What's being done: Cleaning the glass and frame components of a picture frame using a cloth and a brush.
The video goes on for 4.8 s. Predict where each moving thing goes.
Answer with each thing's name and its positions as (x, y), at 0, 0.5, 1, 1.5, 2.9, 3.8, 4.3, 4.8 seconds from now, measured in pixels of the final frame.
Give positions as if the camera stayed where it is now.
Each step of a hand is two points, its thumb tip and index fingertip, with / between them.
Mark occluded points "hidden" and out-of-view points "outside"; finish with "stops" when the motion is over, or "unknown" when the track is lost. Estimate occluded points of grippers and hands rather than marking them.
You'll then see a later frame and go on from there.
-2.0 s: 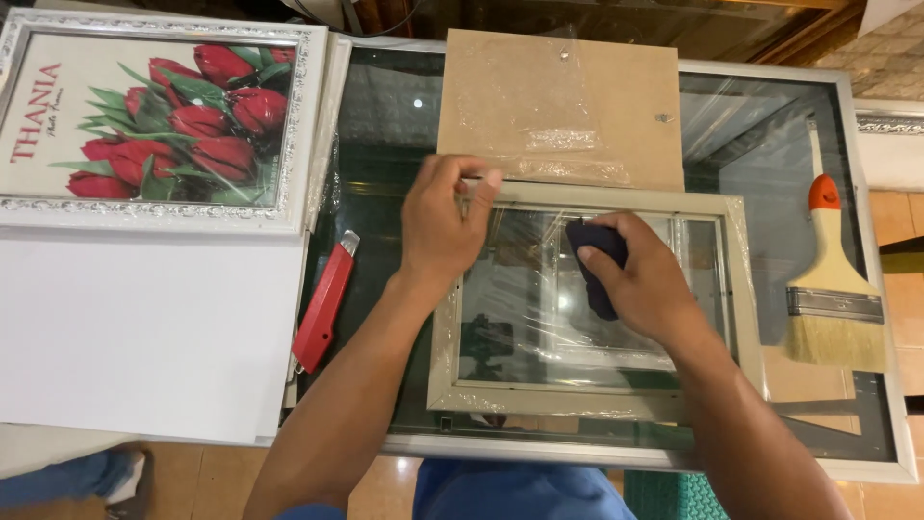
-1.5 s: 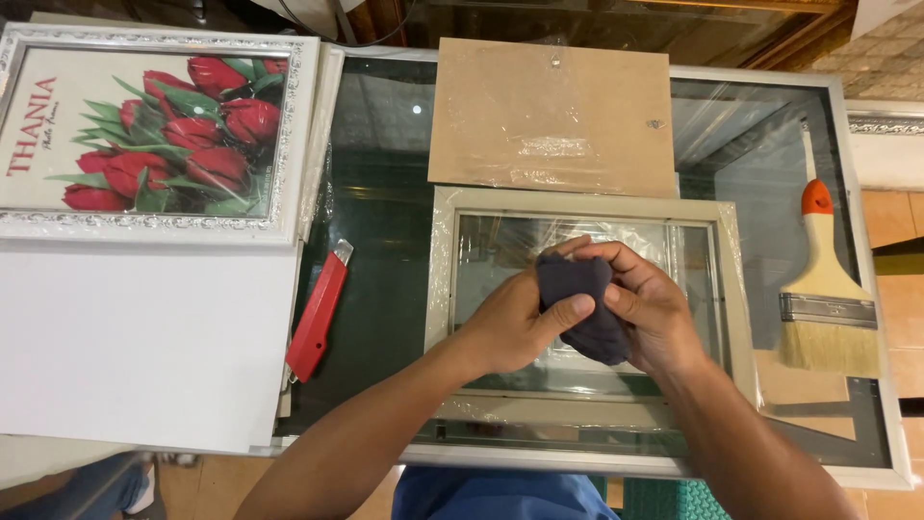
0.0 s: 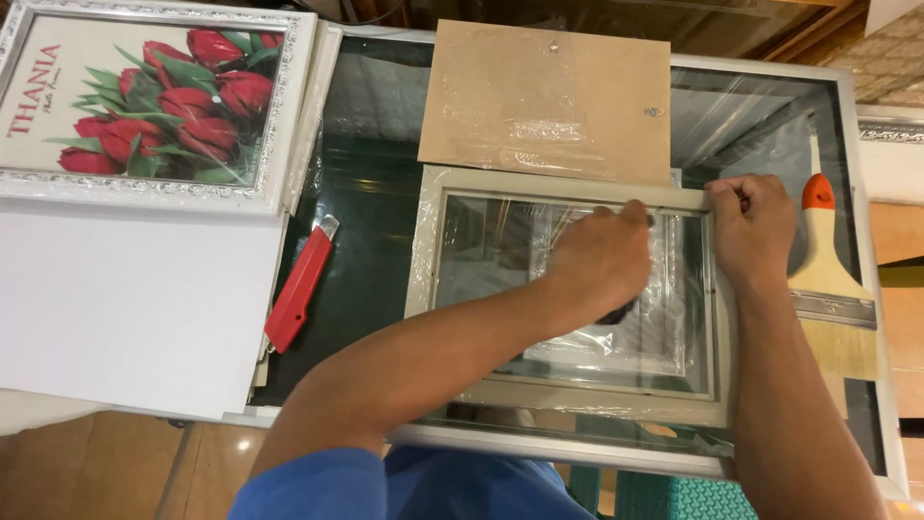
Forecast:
dark navy cloth: (618, 296) (581, 301) (554, 295) (634, 301) (491, 331) (520, 299) (603, 291) (611, 281)
left hand: (626, 249)/(622, 234) (584, 257)/(574, 232) (552, 247)/(538, 238) (651, 267)/(625, 245) (488, 282)/(467, 277) (519, 252)/(505, 244) (602, 239)/(589, 229) (617, 226)/(604, 227)

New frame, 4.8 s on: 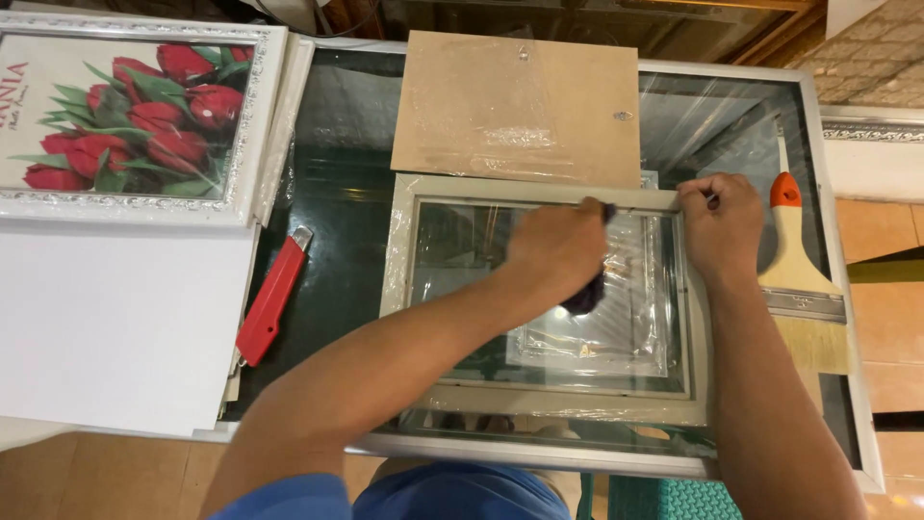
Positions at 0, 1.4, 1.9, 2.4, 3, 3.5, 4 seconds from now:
dark navy cloth: (586, 283) (497, 349) (639, 315) (475, 296) (663, 295) (467, 254) (607, 245)
left hand: (590, 229)/(579, 230) (477, 334)/(501, 336) (624, 310)/(636, 300) (463, 260)/(448, 245) (658, 255)/(655, 243) (449, 226)/(427, 205) (619, 251)/(594, 233)

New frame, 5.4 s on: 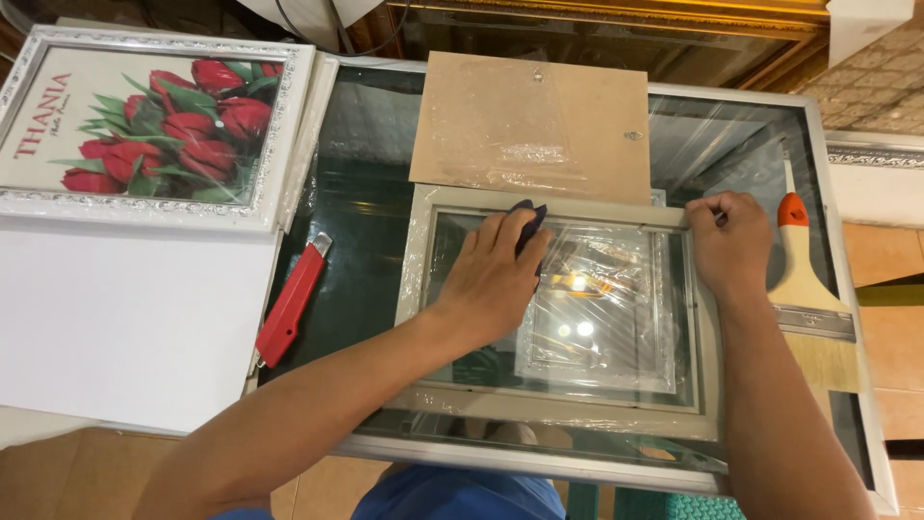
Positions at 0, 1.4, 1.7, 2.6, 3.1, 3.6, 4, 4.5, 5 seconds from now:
dark navy cloth: (527, 231) (478, 226) (485, 222) (462, 244) (660, 242) (618, 253) (482, 278) (584, 249) (629, 259)
left hand: (534, 277)/(541, 234) (495, 289)/(486, 238) (521, 294)/(511, 240) (493, 292)/(473, 239) (682, 315)/(687, 255) (628, 318)/(629, 261) (496, 318)/(483, 262) (595, 319)/(598, 261) (634, 318)/(643, 234)
right hand: (697, 210)/(693, 215) (696, 211)/(693, 214) (694, 208)/(693, 215) (692, 211)/(686, 213) (710, 192)/(686, 206) (697, 202)/(689, 208) (695, 207)/(688, 211) (695, 204)/(696, 212) (686, 217)/(680, 202)

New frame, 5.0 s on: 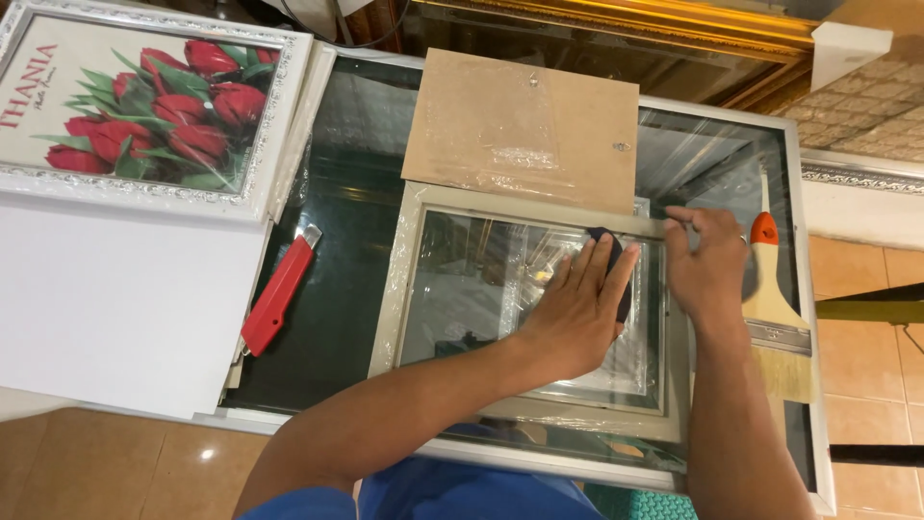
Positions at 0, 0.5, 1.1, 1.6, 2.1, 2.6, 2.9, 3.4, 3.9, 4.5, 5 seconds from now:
dark navy cloth: (612, 267) (572, 304) (473, 260) (624, 282) (497, 250) (460, 240) (438, 284) (577, 323) (516, 328) (422, 340) (564, 281)
left hand: (613, 324)/(627, 244) (437, 199)/(435, 177) (428, 195)/(432, 187) stops
right hand: (669, 230)/(664, 215) (578, 286)/(588, 236) (458, 305)/(470, 250) (602, 312)/(617, 267) (512, 309)/(501, 258) (467, 288)/(463, 242) (472, 319)/(434, 288) (595, 357)/(561, 330) (532, 356)/(509, 336) (437, 350)/(418, 338) (561, 308)/(558, 276)

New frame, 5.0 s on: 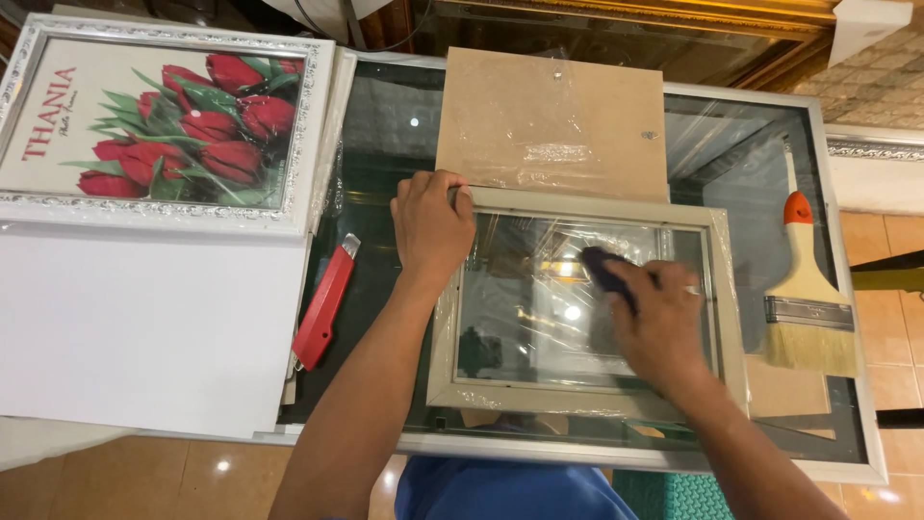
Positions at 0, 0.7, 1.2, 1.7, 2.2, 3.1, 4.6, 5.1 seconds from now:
dark navy cloth: (606, 274) (614, 256) (536, 337) (520, 356) (655, 315) (547, 256) (676, 357) (644, 335)
right hand: (605, 301)/(600, 269) (603, 285)/(609, 246) (569, 354)/(539, 339) (537, 367)/(520, 367) (659, 333)/(645, 301) (549, 285)/(553, 244) (692, 379)/(658, 366) (657, 357)/(637, 317)

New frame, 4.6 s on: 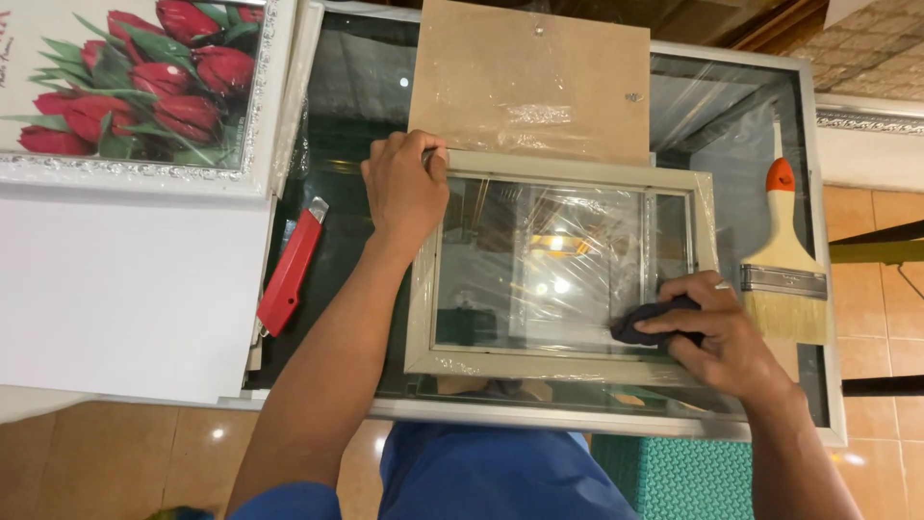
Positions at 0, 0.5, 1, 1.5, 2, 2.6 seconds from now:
dark navy cloth: (653, 322) (622, 301) (446, 266) (581, 212) (632, 214) (494, 208)
right hand: (668, 344)/(634, 332) (634, 322)/(615, 282) (472, 285)/(455, 247) (579, 243)/(588, 205) (630, 234)/(639, 211) (511, 228)/(515, 200)

